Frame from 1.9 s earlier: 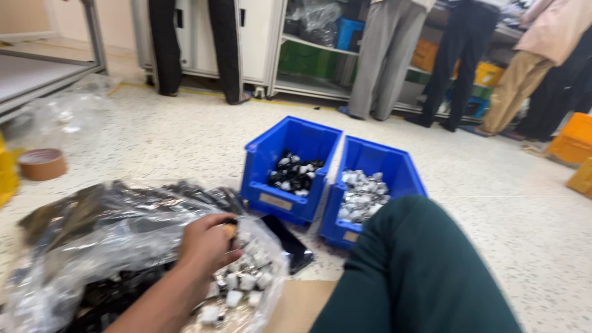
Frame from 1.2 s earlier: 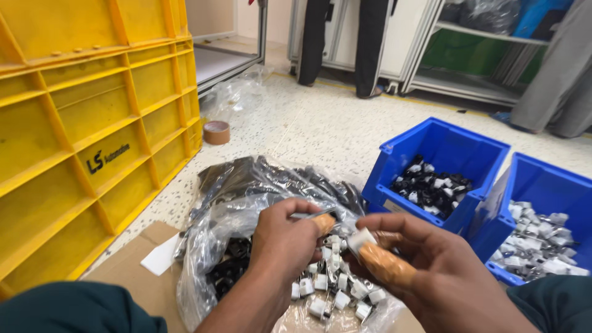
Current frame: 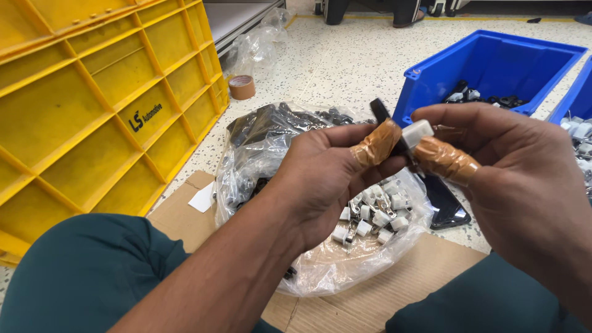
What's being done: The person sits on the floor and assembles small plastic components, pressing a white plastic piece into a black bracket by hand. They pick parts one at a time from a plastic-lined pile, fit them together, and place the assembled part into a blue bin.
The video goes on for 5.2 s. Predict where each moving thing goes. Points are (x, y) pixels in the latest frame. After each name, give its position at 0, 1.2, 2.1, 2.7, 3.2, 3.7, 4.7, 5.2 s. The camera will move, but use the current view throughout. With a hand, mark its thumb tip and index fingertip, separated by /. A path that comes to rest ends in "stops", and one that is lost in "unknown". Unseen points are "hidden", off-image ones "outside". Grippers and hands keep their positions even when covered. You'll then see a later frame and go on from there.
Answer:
black plastic bracket: (388, 125) (387, 173) (419, 185) (422, 197) (420, 206) (388, 143) (423, 156) (406, 132)
white plastic piece with metal tab: (417, 133) (391, 147) (431, 170) (440, 185) (437, 197) (397, 128) (416, 137) (408, 120)
left hand: (391, 141)/(398, 134) (367, 162)/(381, 141) (403, 154)/(404, 158) (412, 155)/(415, 164) (416, 165)/(423, 176) (378, 130)/(385, 144) (428, 160)/(435, 155) (411, 152)/(413, 135)
right hand: (426, 151)/(416, 124) (418, 165)/(400, 164) (434, 148)/(414, 141) (437, 128)/(401, 138) (420, 143)/(395, 141) (420, 144)/(399, 148) (438, 124)/(416, 125) (442, 119)/(419, 126)

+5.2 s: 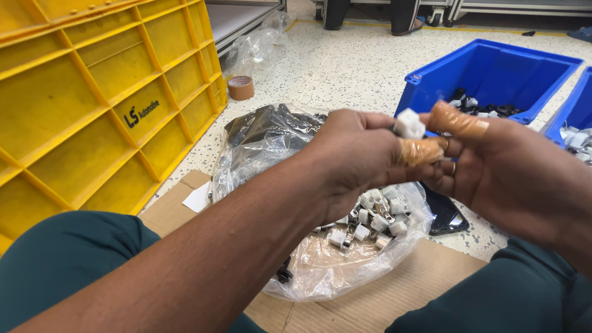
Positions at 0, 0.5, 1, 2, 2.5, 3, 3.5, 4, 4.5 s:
black plastic bracket: hidden hidden hidden (388, 97) (386, 74) (397, 42) (406, 84) (393, 104) (397, 201)
white plastic piece with metal tab: hidden hidden hidden (409, 73) (407, 88) (423, 60) (422, 66) (408, 79) (399, 184)
left hand: (412, 156)/(414, 139) (314, 203)/(316, 194) (308, 204)/(308, 199) (375, 90)/(394, 104) (388, 101)/(379, 78) (392, 80)/(396, 57) (383, 76)/(397, 88) (377, 115)/(389, 86) (372, 178)/(386, 179)
right hand: (443, 124)/(419, 130) (398, 189)/(391, 176) (380, 212)/(385, 206) (411, 88)/(404, 61) (419, 105)/(401, 83) (446, 99)/(409, 58) (427, 82)/(416, 58) (429, 108)/(416, 90) (412, 145)/(394, 148)

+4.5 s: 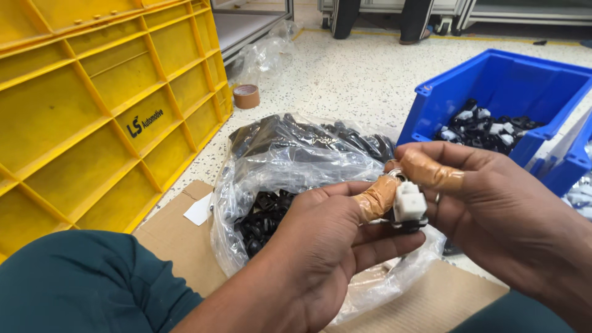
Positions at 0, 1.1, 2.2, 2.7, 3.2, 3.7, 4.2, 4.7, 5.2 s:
black plastic bracket: (407, 220) (449, 186) (454, 145) (459, 152) (411, 133) (408, 185) (423, 181) (423, 172) (439, 130)
white plastic piece with metal tab: (409, 202) (463, 171) (471, 127) (479, 132) (417, 117) (392, 166) (420, 163) (430, 160) (434, 114)
left hand: (381, 196)/(395, 196) (432, 153)/(430, 162) (449, 103)/(457, 119) (454, 111)/(461, 124) (403, 107)/(416, 126) (411, 182)/(412, 163) (437, 193)/(439, 175) (447, 193)/(444, 178) (366, 206)/(352, 180)
right hand: (423, 160)/(403, 163) (468, 132)/(427, 135) (477, 72)/(438, 86) (461, 79)/(420, 80) (450, 107)/(420, 119) (437, 168)/(411, 176) (451, 157)/(423, 154) (453, 151)/(417, 144) (464, 130)/(440, 132)

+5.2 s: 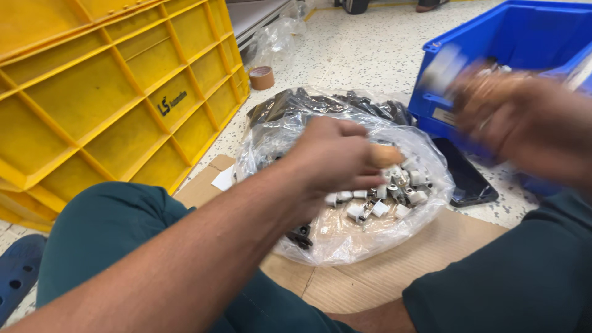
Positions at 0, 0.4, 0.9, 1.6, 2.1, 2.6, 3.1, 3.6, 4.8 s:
black plastic bracket: hidden hidden hidden (334, 120) (356, 126) (381, 127) (378, 141) (378, 148) (391, 148)
white plastic piece with metal tab: hidden hidden hidden (383, 120) (374, 131) (388, 136) (386, 120) (388, 138) (397, 135)
left hand: (375, 159)/(362, 139) (309, 182)/(304, 167) (315, 183)/(318, 174) (338, 130)/(340, 122) (358, 142)/(363, 131) (359, 136)/(362, 122) (364, 141)/(367, 126) (363, 135)/(374, 135) (383, 123)/(393, 131)
right hand: (473, 81)/(450, 87) (395, 176)/(388, 165) (395, 195)/(382, 191) (400, 127)/(386, 120) (380, 142)/(373, 126) (399, 134)/(389, 132) (397, 131)/(389, 121) (400, 123)/(389, 120) (403, 102)/(382, 109)

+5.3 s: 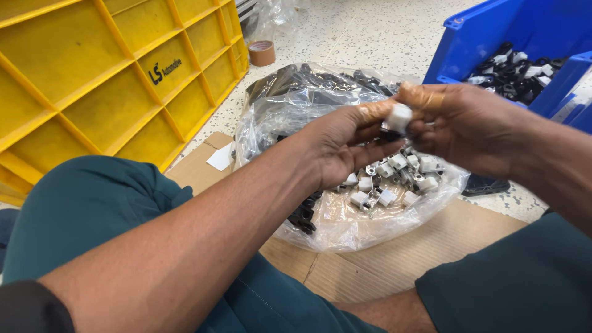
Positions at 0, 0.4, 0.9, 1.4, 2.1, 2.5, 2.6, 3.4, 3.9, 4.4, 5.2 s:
black plastic bracket: (391, 131) (386, 112) (412, 109) (420, 122) (397, 112) (370, 105) (388, 117) hidden hidden hidden hidden
white plastic piece with metal tab: (399, 117) (366, 104) (389, 93) (401, 103) (382, 99) (383, 102) (387, 107) hidden hidden hidden hidden
black plastic bracket: hidden hidden hidden hidden hidden hidden hidden hidden (312, 96) (358, 138) (374, 119)
white plastic piece with metal tab: hidden hidden hidden hidden hidden hidden hidden hidden (365, 220) (396, 139) (391, 119)
left hand: (384, 98)/(394, 115) (380, 117)/(380, 107) (397, 111)/(405, 109) (405, 119)/(417, 118) (392, 113)/(403, 101) (390, 118)/(379, 96) (390, 122)/(383, 98) (316, 183)/(320, 183) (317, 105)/(312, 109) (347, 130)/(351, 134) (366, 115)/(368, 112)
right hand: (404, 90)/(392, 102) (409, 96)/(392, 108) (420, 96)/(403, 95) (414, 93)/(399, 92) (413, 98)/(396, 108) (418, 98)/(403, 111) (426, 95)/(411, 108) (381, 211)/(391, 197) (367, 226)/(369, 212) (392, 152)/(394, 135) (386, 138)/(386, 116)

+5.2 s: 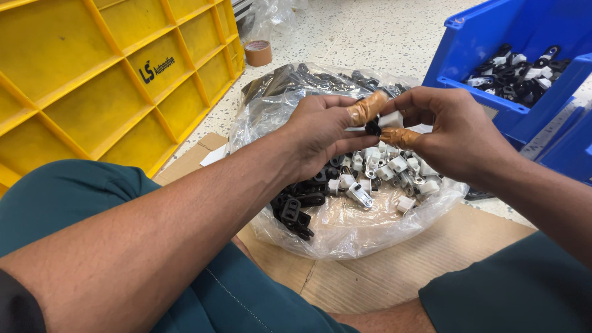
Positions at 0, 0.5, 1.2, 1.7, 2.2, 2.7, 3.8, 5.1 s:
black plastic bracket: (374, 120) (389, 85) (391, 113) (393, 117) (399, 119) (413, 124) (380, 96) (415, 114)
white plastic piece with metal tab: (391, 120) (401, 99) (403, 92) (391, 103) (399, 104) (418, 109) (392, 89) (404, 97)
left hand: (365, 116)/(367, 113) (374, 107)/(383, 90) (378, 111)/(381, 104) (374, 107)/(381, 103) (385, 94)/(394, 105) (402, 95)/(404, 104) (400, 93)/(396, 104) (419, 118)/(418, 118)
right hand: (386, 140)/(386, 118) (410, 113)/(394, 98) (414, 106)/(403, 91) (415, 109)/(398, 106) (413, 80)/(391, 91) (420, 80)/(396, 85) (423, 101)/(409, 108) (418, 87)/(401, 86)

